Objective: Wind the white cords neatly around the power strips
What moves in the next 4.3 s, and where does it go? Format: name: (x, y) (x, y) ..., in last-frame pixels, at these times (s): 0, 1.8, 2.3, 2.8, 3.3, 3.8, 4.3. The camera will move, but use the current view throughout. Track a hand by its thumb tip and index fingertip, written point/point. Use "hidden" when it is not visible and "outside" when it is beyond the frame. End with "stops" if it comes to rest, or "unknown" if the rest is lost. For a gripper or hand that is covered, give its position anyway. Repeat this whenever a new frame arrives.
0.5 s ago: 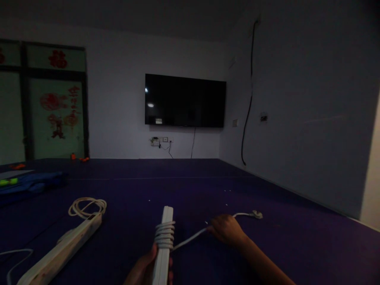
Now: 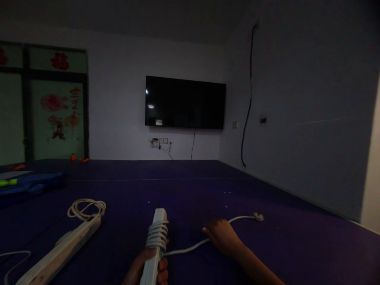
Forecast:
white power strip with blue sockets and cord: (155, 249) (159, 253) (160, 256) (159, 253) (157, 250) (160, 250) (160, 249)
left hand: (155, 249)/(167, 244) (160, 251)/(172, 260) (163, 256)/(172, 264) (160, 253)/(167, 266) (156, 248)/(170, 260) unknown
right hand: (203, 228)/(208, 235) (179, 257)/(183, 260) (184, 244)/(185, 249) (190, 241)/(188, 244) (201, 231)/(200, 233) (208, 218)/(211, 227) (207, 218)/(209, 228)

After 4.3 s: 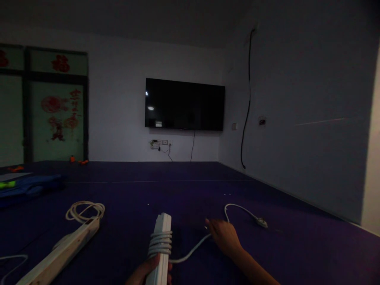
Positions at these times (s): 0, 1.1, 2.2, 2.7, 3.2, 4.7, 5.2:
right hand: (207, 221)/(209, 230) (174, 270)/(161, 244) (186, 254)/(196, 254) (191, 246)/(200, 247) (200, 239)/(206, 239) (186, 246)/(186, 242) (179, 256)/(184, 262)

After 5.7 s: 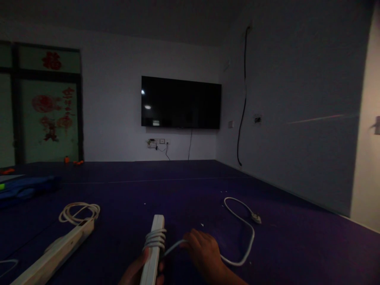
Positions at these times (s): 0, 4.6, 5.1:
white power strip with blue sockets and cord: (153, 253) (168, 253) (167, 253)
right hand: (184, 243)/(185, 242) (183, 257)/(190, 254) (184, 253)/(192, 252)

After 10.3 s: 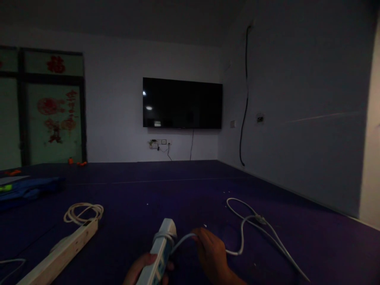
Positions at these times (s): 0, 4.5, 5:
right hand: (196, 238)/(191, 239) (180, 252)/(183, 257) (192, 241)/(190, 244)

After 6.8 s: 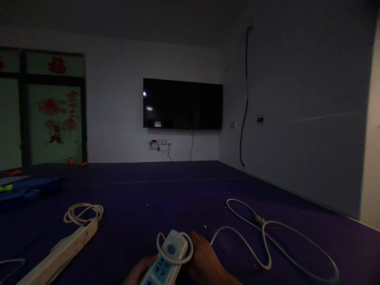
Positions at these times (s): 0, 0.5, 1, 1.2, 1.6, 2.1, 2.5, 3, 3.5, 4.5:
white power strip with blue sockets and cord: (165, 263) (167, 270) (159, 257) (147, 254) (156, 257) (154, 254) (154, 254) (163, 262) (165, 264) (158, 261)
right hand: (184, 258)/(180, 256) (186, 257)/(184, 255) (198, 226)/(195, 229) (203, 223)/(201, 226) (211, 222)/(204, 212) (180, 264)/(183, 265) (188, 244)/(191, 250) (202, 223)/(201, 230) (209, 218)/(207, 220) (197, 222)/(195, 227)

